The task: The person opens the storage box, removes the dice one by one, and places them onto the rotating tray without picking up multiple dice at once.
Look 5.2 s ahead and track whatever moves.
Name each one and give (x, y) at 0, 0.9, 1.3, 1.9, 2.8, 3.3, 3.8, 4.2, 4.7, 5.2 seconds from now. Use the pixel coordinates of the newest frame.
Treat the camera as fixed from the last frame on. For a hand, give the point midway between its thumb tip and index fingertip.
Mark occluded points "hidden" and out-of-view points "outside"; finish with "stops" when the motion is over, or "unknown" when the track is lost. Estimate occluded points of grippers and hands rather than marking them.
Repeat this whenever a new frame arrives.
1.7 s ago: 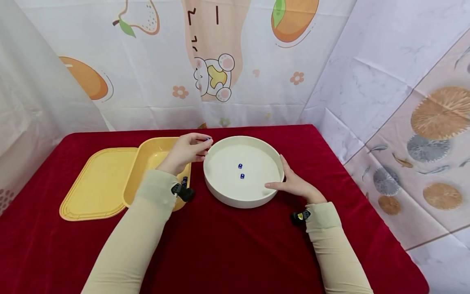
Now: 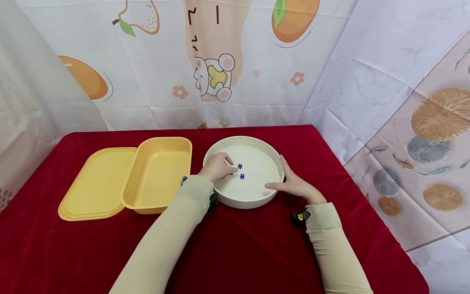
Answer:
left hand: (232, 169) (224, 146) (212, 144) (191, 150) (183, 171) (184, 176) (184, 180) stops

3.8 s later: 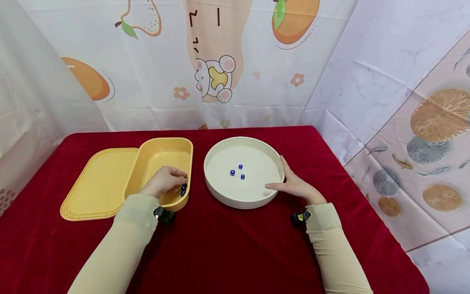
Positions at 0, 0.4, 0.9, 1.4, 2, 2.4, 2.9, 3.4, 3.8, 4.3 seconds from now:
small blue die: (185, 179) (185, 178) (186, 178) (185, 178) (187, 170) (190, 164) (192, 156) (213, 157) (231, 165) (239, 173)
left hand: (185, 180) (184, 181) (184, 181) (183, 182) (183, 178) (183, 167) (193, 158) (212, 160) (231, 167) (238, 177)

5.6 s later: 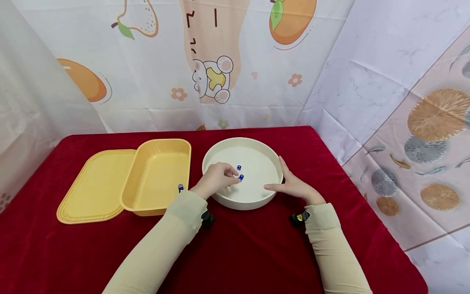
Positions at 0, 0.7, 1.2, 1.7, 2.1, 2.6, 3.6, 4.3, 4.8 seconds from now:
left hand: (237, 180) (227, 167) (210, 164) (188, 166) (180, 173) (177, 183) stops

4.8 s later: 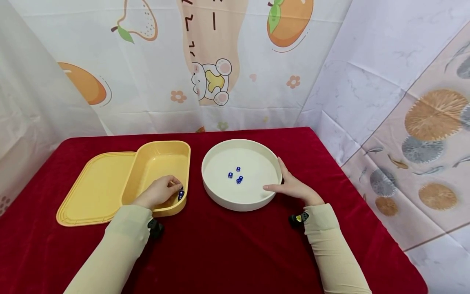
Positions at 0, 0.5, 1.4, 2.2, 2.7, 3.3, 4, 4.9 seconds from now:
small blue die: (180, 180) (179, 171) hidden hidden (230, 182) (227, 179) stops
left hand: (178, 188) (174, 171) (210, 163) (229, 176) (229, 178) (226, 172) (201, 162) (176, 173)

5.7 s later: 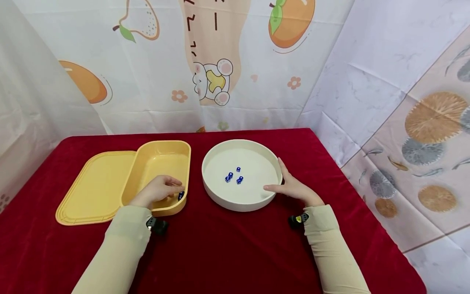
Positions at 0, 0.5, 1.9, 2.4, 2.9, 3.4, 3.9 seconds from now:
small blue die: (181, 194) hidden (180, 193) (179, 181) (178, 168) (194, 161) (211, 163)
left hand: (179, 189) (180, 195) (179, 196) (181, 188) (176, 170) (193, 162) (211, 165)

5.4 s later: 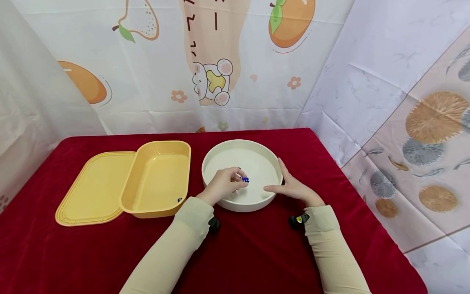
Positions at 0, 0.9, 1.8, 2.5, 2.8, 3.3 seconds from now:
left hand: (246, 184) (245, 187) (221, 173) (180, 175) (175, 185) (179, 199)

